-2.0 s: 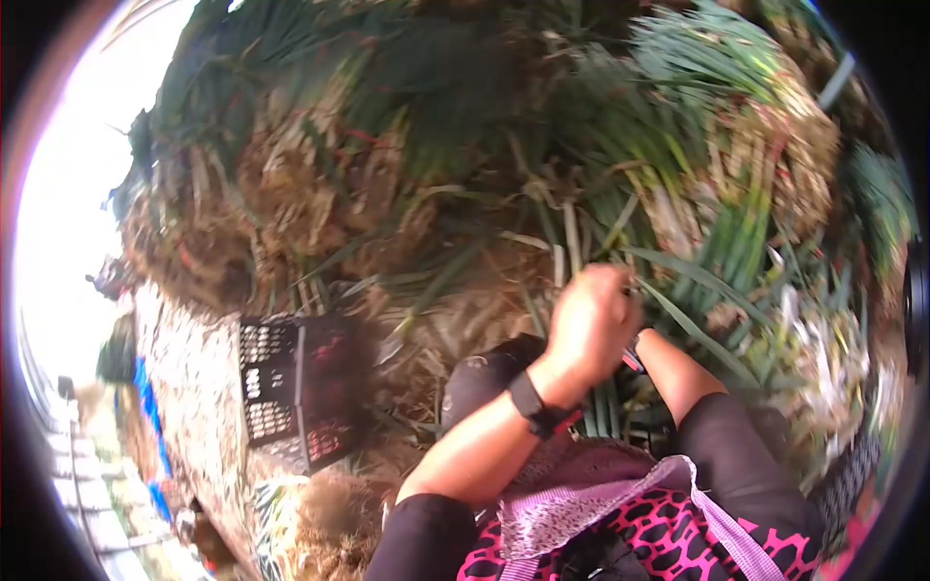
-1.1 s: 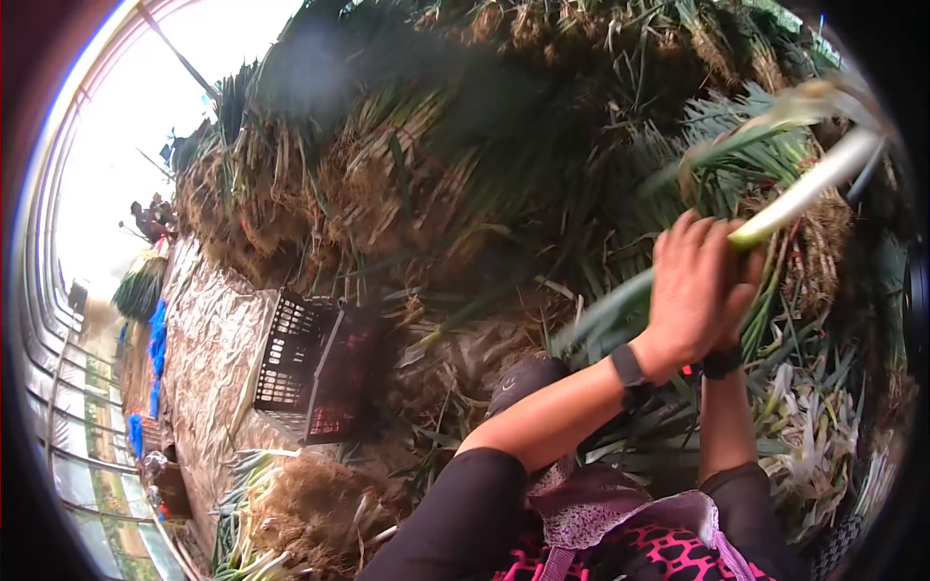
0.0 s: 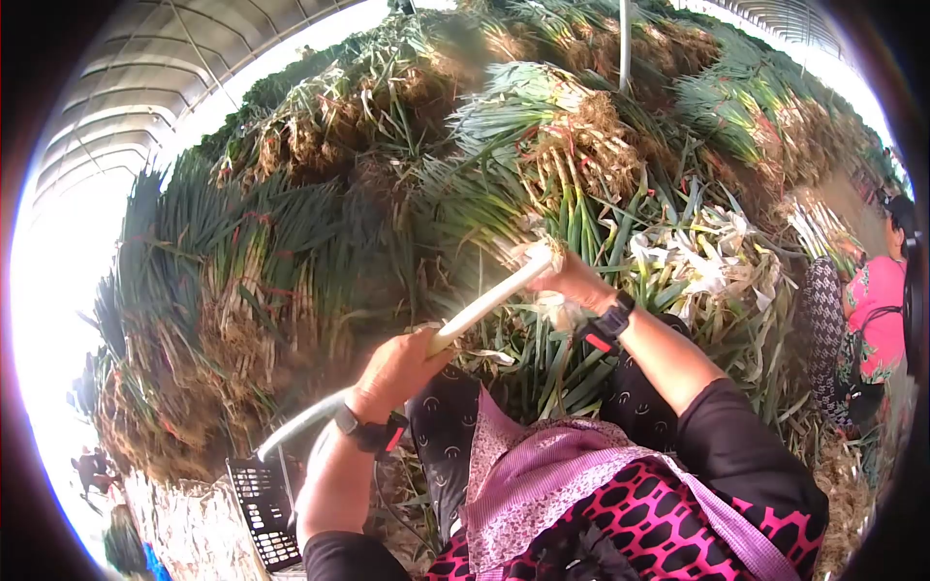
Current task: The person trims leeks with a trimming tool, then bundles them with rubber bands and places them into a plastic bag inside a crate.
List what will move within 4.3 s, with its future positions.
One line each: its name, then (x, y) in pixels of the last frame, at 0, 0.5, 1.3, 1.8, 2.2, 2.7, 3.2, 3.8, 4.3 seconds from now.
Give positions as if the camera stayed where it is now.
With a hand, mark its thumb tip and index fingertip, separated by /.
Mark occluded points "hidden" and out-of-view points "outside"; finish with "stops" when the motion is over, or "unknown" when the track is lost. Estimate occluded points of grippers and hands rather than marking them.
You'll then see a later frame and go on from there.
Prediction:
peeled leek with long white stalk: (442, 337) (247, 477) outside hidden hidden hidden hidden hidden hidden
trimming tool with nozzle and hose: hidden hidden hidden (583, 320) (583, 320) (590, 315) (607, 235) (669, 228) (684, 236)
leek with green leaves and roots: hidden hidden hidden hidden hidden hidden hidden (566, 208) (548, 202)
left hand: (447, 356)/(431, 347) (243, 492)/(241, 488) outside (456, 317)/(450, 298) (553, 349)/(546, 347) (571, 299)/(581, 304) (620, 263)/(617, 249) (577, 236)/(571, 236) (550, 209)/(539, 210)
right hand: (531, 282)/(526, 237) (680, 256)/(684, 230) (554, 312)/(550, 293) (557, 364)/(563, 359) (580, 274)/(584, 264) (643, 287)/(643, 282) (602, 217)/(629, 197) (661, 207)/(648, 203) (647, 216)/(642, 198)

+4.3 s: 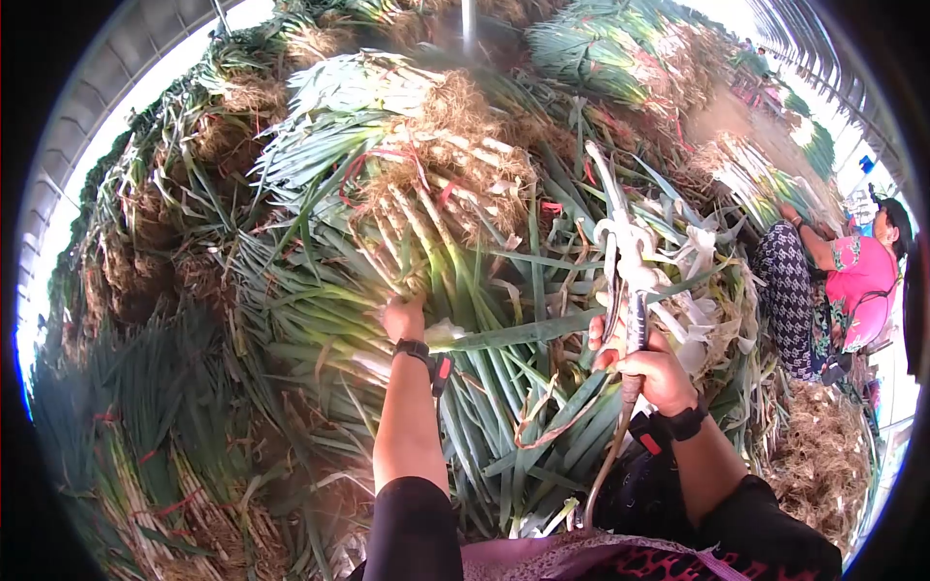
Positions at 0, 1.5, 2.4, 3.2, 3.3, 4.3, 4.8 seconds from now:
trimming tool with nozzle and hose: (634, 283) (581, 275) (678, 321) (565, 332) (551, 336) (520, 347) (588, 295)
leek with green leaves and roots: (411, 288) (403, 323) (507, 477) (446, 336) (452, 308) (458, 282) (466, 343)
left hand: (417, 293)/(402, 296) (417, 328)/(405, 303) (492, 468)/(504, 461) (458, 356)/(458, 348) (462, 325)/(464, 317) (455, 304)/(477, 300) (499, 365)/(484, 336)
right hand: (627, 363)/(601, 308) (649, 354)/(631, 315) (813, 456)/(795, 455) (622, 431)/(595, 408) (596, 427)/(580, 405) (600, 411)/(586, 385) (698, 397)/(679, 363)

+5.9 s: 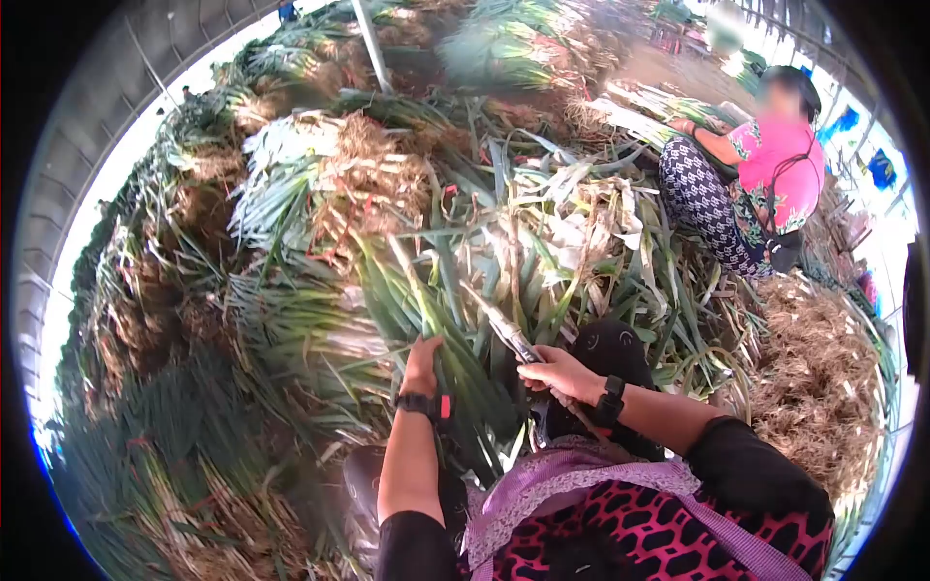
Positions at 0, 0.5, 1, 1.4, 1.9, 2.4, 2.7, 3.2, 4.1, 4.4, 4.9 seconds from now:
trimming tool with nozzle and hose: (513, 337) (497, 377) (482, 362) (476, 357) (495, 383) (519, 376) (528, 382) (503, 345) (502, 358) (497, 344) (451, 258)
leek with green leaves and roots: (429, 320) (449, 326) (445, 319) (446, 320) (442, 340) (463, 296) (491, 314) (489, 326) (481, 351) (465, 341) (516, 269)
left hand: (439, 337)/(441, 330) (444, 333)/(443, 331) (449, 338)/(436, 334) (459, 344)/(431, 334) (441, 367)/(435, 368) (471, 327)/(452, 317) (499, 346)/(482, 339) (500, 366)/(480, 353) (491, 388)/(476, 377) (474, 378)/(453, 364) (499, 304)/(492, 291)
right hand: (522, 369)/(518, 364) (511, 404)/(518, 388) (490, 386)/(502, 376) (488, 383)/(498, 372) (513, 413)/(517, 396) (531, 412)/(534, 387) (540, 411)/(550, 398) (510, 374)/(529, 374) (499, 379)/(521, 381) (498, 367)/(512, 361) (451, 286)/(453, 278)

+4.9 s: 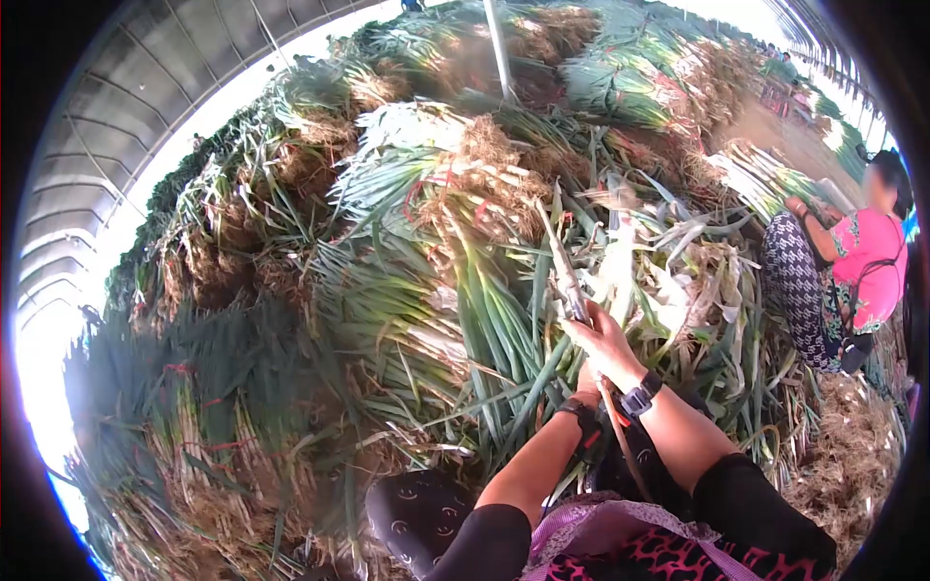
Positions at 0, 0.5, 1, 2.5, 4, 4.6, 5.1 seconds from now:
trimming tool with nozzle and hose: (571, 293) (548, 269) (548, 269) (528, 416) (546, 402) (649, 326) (601, 301)
leek with green leaves and roots: (612, 312) (615, 344) (615, 344) (615, 344) (615, 344) hidden hidden
leek with green leaves and roots: (474, 269) (475, 267) (449, 267) (480, 350) (477, 372) (602, 338) (591, 332)
left hand: (595, 346)/(591, 332) (494, 282)/(478, 288) (469, 279)/(456, 279) (500, 370)/(494, 362) (489, 377)/(485, 366) (602, 375)/(594, 346) (523, 341)/(525, 338)
right hand: (566, 322)/(567, 314) (542, 294)/(549, 295) (542, 297)/(548, 296) (535, 445)/(547, 433) (554, 427)/(569, 420) (641, 351)/(637, 349) (596, 300)/(595, 320)

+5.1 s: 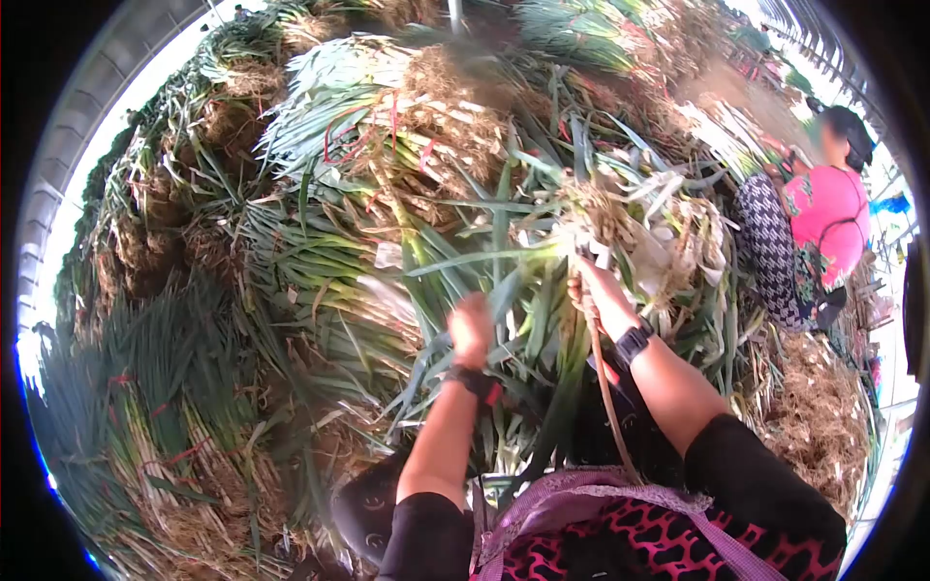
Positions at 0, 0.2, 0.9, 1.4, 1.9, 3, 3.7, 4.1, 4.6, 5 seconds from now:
trimming tool with nozzle and hose: (581, 261) (566, 255) (544, 272) (580, 266) (602, 346) (512, 323) (592, 275) (490, 379) stops
thick leek with green leaves and roots: (410, 240) (410, 242) (309, 205) (180, 79) (483, 280) (478, 311) (493, 295) (516, 295) (429, 366) (444, 356)
left hand: (486, 306)/(487, 302) (411, 249)/(403, 243) (319, 210)/(312, 205) (184, 136)/(191, 123) (494, 303)/(492, 296) (484, 337)/(473, 323) (490, 324)/(497, 319) (536, 328)/(509, 319) (459, 393)/(458, 391) (472, 398)/(449, 383)
right hand: (576, 261)/(574, 283) (558, 261)/(554, 275) (539, 282)/(543, 301) (584, 272)/(587, 295) (619, 395)/(616, 381) (504, 349)/(526, 344) (562, 297)/(581, 267) (529, 380)/(532, 367) (572, 315)/(585, 310) (559, 320)/(567, 320)

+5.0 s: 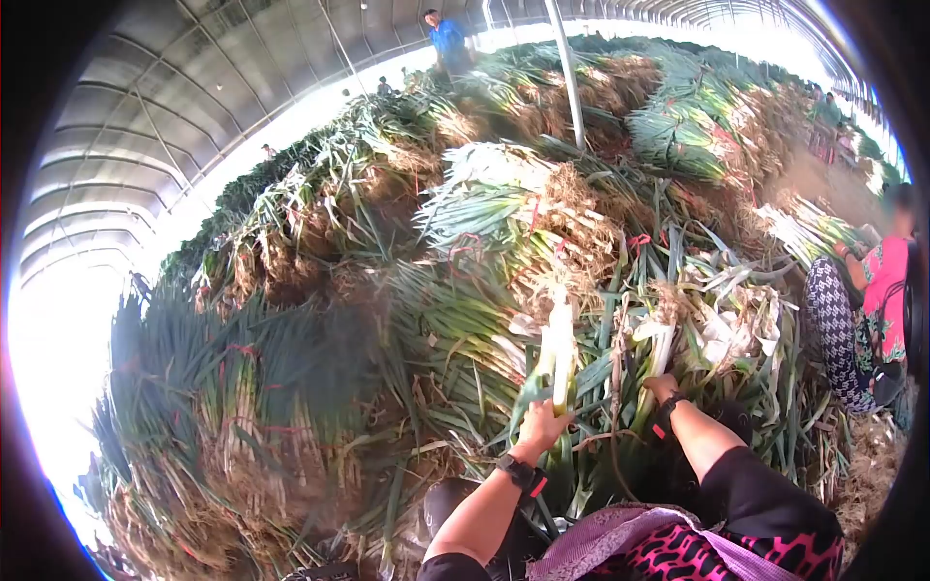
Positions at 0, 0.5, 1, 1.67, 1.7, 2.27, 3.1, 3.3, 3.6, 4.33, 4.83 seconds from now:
leek with green leaves and roots: (657, 370) (830, 164) (682, 353) (540, 462) (544, 454) (559, 493) (539, 482) (572, 470) (600, 470) (563, 496) (540, 494)
leek with green leaves and roots: (650, 367) (817, 152) (673, 348) (532, 445) (535, 436) (554, 482) (531, 466) (565, 458) (590, 455) (557, 480) (535, 482)
thick leek with green leaves and roots: (557, 385) (473, 232) (404, 323) (519, 431) (522, 422) (551, 460) (523, 457) (554, 448) (580, 447) (547, 469) (528, 473)
left hand: (572, 415)/(556, 406) (494, 258)/(488, 243) (409, 349)/(401, 345) (538, 452)/(536, 401) (545, 450)/(540, 404) (573, 487)/(565, 459) (547, 484)/(541, 461) (581, 469)/(575, 449) (597, 470)/(597, 458) (568, 494)/(572, 477) (542, 504)/(542, 475)
right hand: (645, 380)/(651, 383) (824, 138)/(820, 140) (675, 321)/(664, 332) (526, 395)/(506, 404) (530, 387)/(507, 391) (634, 251)/(618, 256) (671, 313)/(667, 310) (610, 385)/(612, 342) (616, 358)/(622, 367) (646, 362)/(634, 375) (662, 347)/(672, 286)

